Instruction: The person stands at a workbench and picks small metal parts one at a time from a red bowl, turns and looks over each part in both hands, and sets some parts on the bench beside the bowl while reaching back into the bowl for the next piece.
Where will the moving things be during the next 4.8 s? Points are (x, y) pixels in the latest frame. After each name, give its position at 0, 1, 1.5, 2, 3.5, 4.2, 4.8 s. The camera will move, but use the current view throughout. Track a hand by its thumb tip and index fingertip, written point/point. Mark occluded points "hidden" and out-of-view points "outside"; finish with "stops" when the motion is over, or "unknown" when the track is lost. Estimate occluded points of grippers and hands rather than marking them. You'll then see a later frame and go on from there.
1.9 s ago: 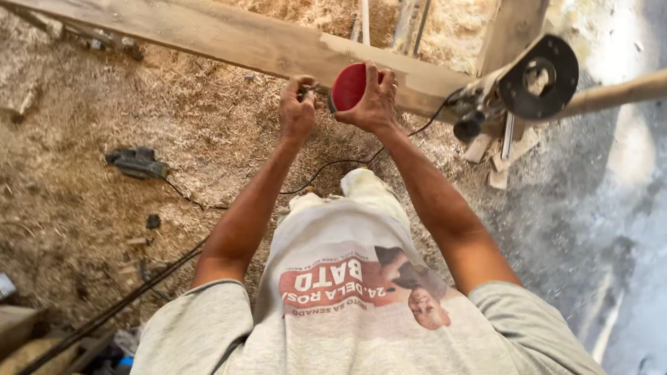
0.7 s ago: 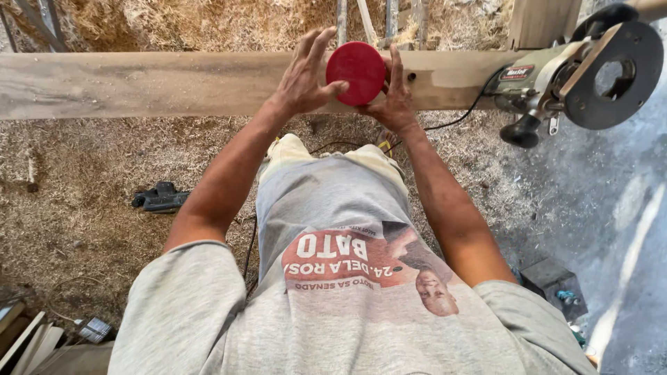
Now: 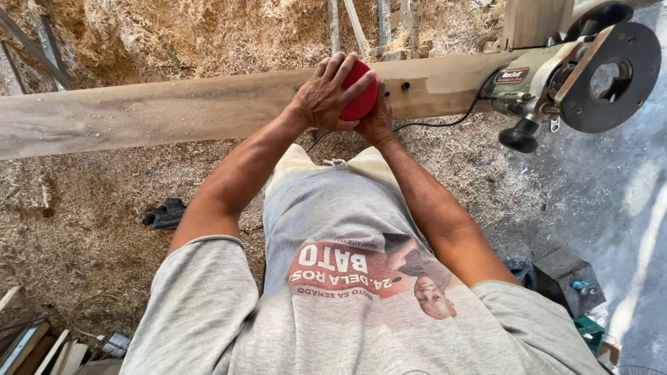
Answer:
red plastic bowl: (359, 96) (356, 100) (361, 96) (360, 95) (345, 91) (350, 77) (350, 77)
round red lid: (353, 90) (352, 93) (356, 88) (342, 87) (274, 99) (269, 88) (269, 88)
grey metal bracket with black knob: hidden hidden hidden hidden hidden (390, 56) (445, 67)
yellow and black part: hidden hidden hidden hidden hidden (386, 71) (433, 81)
left hand: (362, 123)/(382, 64) (342, 130)/(364, 65) (355, 134)/(370, 61) (364, 123)/(354, 56) (281, 96)/(256, 63) (353, 104)/(336, 81) (341, 91)/(339, 71)
right hand: (330, 100)/(366, 52) (315, 124)/(354, 45) (318, 125)/(350, 50) (320, 123)/(351, 50) (337, 89)/(335, 77) (382, 50)/(384, 47) (439, 58)/(435, 61)

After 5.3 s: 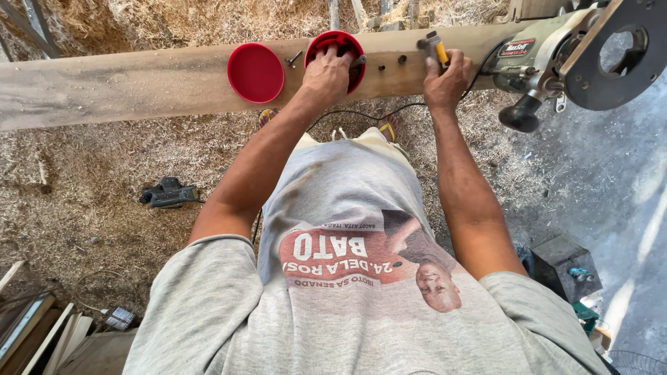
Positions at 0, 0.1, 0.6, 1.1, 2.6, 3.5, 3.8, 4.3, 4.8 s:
grey metal bracket with black knob: (429, 45) (427, 47) (432, 32) stops
yellow and black part: (441, 54) (438, 57) (449, 51) (454, 39) stops
flat metal wrench: (357, 61) (357, 61) (318, 48) (320, 73) hidden (324, 54) (319, 48) (326, 66) (324, 49)
shiny silver metal fitting: hidden hidden hidden hidden (374, 48) (385, 46) (362, 33) (318, 20) (311, 32)
left hand: (346, 76)/(356, 49) (346, 66)/(352, 62) (335, 46)/(331, 46) (328, 65)/(326, 64) (341, 26)/(338, 29) (329, 27)/(331, 15) (312, 29)/(327, 19) (337, 22)/(332, 30) (328, 36)/(324, 38)
right hand: (428, 42)/(447, 37) (421, 47)/(446, 37) (426, 43)/(465, 12) (333, 51)/(332, 45) (372, 49)/(378, 39) (390, 44)/(398, 40) (370, 31)/(377, 24) (368, 10)/(365, 3) (347, 60)/(362, 52)

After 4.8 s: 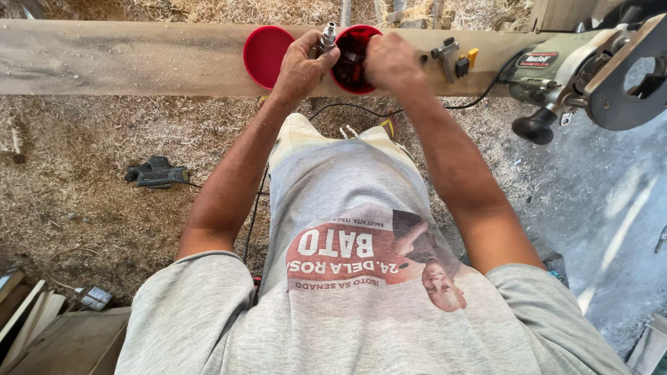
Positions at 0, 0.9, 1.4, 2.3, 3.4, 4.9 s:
flat metal wrench: (336, 51) (334, 16) (323, 8) stops
shiny silver metal fitting: (327, 36) (317, 22) (307, 20) (309, 19) (306, 14) (307, 7)
left hand: (345, 43)/(340, 44) (349, 35)/(343, 30) (342, 24)/(335, 21) (343, 25)/(335, 25) (340, 12)/(332, 16) (349, 12)/(335, 15)
right hand: (359, 66)/(375, 59) (372, 38)/(367, 34) (337, 45)/(343, 56) (387, 36)/(378, 29) (358, 56)/(347, 32) (345, 45)/(337, 41)

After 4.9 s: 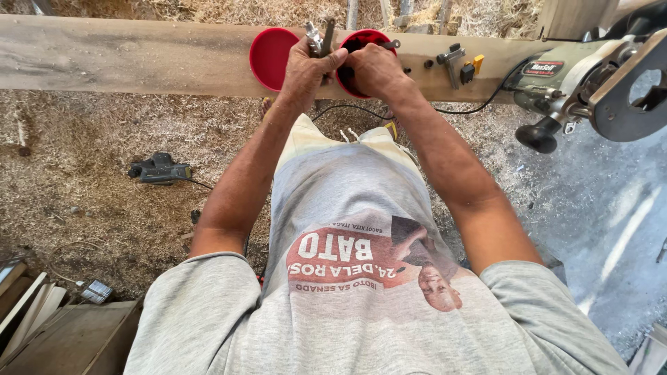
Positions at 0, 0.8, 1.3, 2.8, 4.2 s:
flat metal wrench: (328, 36) (327, 28) (351, 12) (302, 18) (292, 21)
shiny silver metal fitting: (313, 37) (310, 31) (326, 28) hidden hidden
dark cylindrical part with orange piece: hidden hidden (367, 54) (331, 58) (322, 59)
left hand: (352, 44)/(339, 45) (349, 31)/(335, 37) (352, 26)/(354, 33) (331, 12)/(341, 26) (321, 16)/(330, 27)
right hand: (349, 69)/(340, 65) (345, 63)/(348, 64) (381, 73)/(369, 34) (349, 73)/(353, 69) (370, 75)/(370, 70)

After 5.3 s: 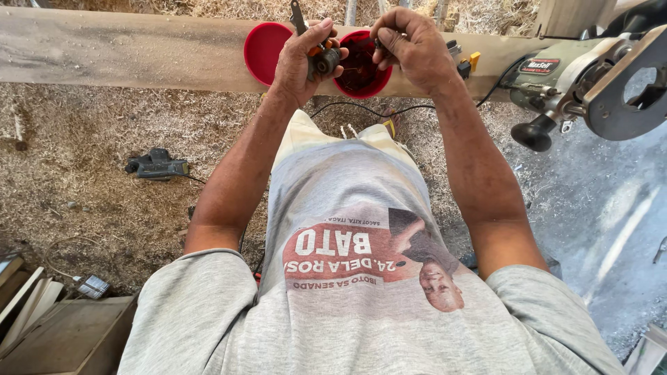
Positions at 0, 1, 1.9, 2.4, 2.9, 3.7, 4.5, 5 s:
shiny silver metal fitting: hidden hidden hidden hidden hidden hidden (360, 87) (350, 78)
thin flat metal strip: (379, 49) (379, 49) (381, 88) (379, 72) (378, 71) (372, 75) (386, 81) (377, 58)
dark cylindrical part with orange piece: (325, 58) (327, 69) (321, 60) (323, 65) (325, 64) (319, 56) (368, 70) hidden
small black collet: (378, 44) hidden hidden hidden hidden hidden (410, 68) (419, 61)
left hand: (324, 20)/(333, 27) (326, 33)/(335, 41) (318, 21)/(328, 28) (319, 28)/(331, 34) (322, 29)/(333, 35) (315, 23)/(323, 24) (386, 75)/(374, 55) (372, 84)/(365, 57)
right hand: (381, 31)/(375, 36) (409, 54)/(404, 43) (396, 83)/(394, 79) (399, 66)/(399, 65) (397, 63)/(395, 63) (385, 71)/(386, 67) (406, 71)/(407, 65) (416, 64)/(416, 55)

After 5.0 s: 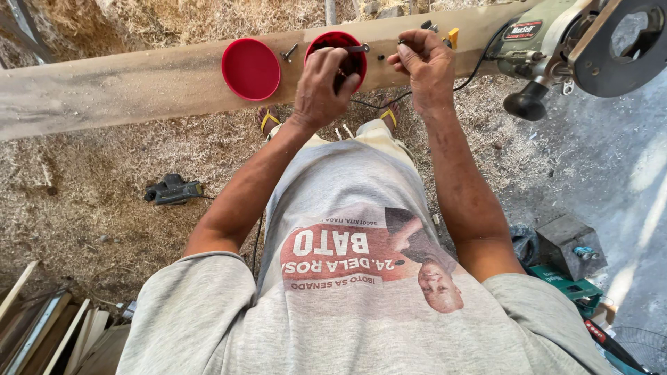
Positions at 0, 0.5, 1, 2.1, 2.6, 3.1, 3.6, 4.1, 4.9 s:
small bolt-shaped router bit: (290, 52) (300, 39) (313, 23) (375, 47) (377, 50) (375, 63) stops
shiny silver metal fitting: (337, 73) (325, 66) hidden hidden hidden hidden hidden hidden hidden
small black collet: (404, 43) (395, 48) (408, 45) (401, 53) (397, 57) (396, 63) (393, 60) (391, 58) (384, 60)
left hand: (359, 74)/(347, 49) (296, 35)/(283, 28) (328, 31)/(330, 23) (375, 57)/(378, 28) (380, 62)/(377, 44) (382, 72)/(378, 55) (376, 68)/(373, 43) (376, 68)/(373, 38) (371, 66)/(374, 48)
right hand: (402, 46)/(400, 37) (400, 51)/(400, 40) (415, 49)/(410, 35) (404, 56)/(409, 42) (400, 58)/(402, 47) (396, 58)/(395, 58) (386, 66)/(395, 51) (386, 53)/(390, 46) (385, 57)/(384, 55)

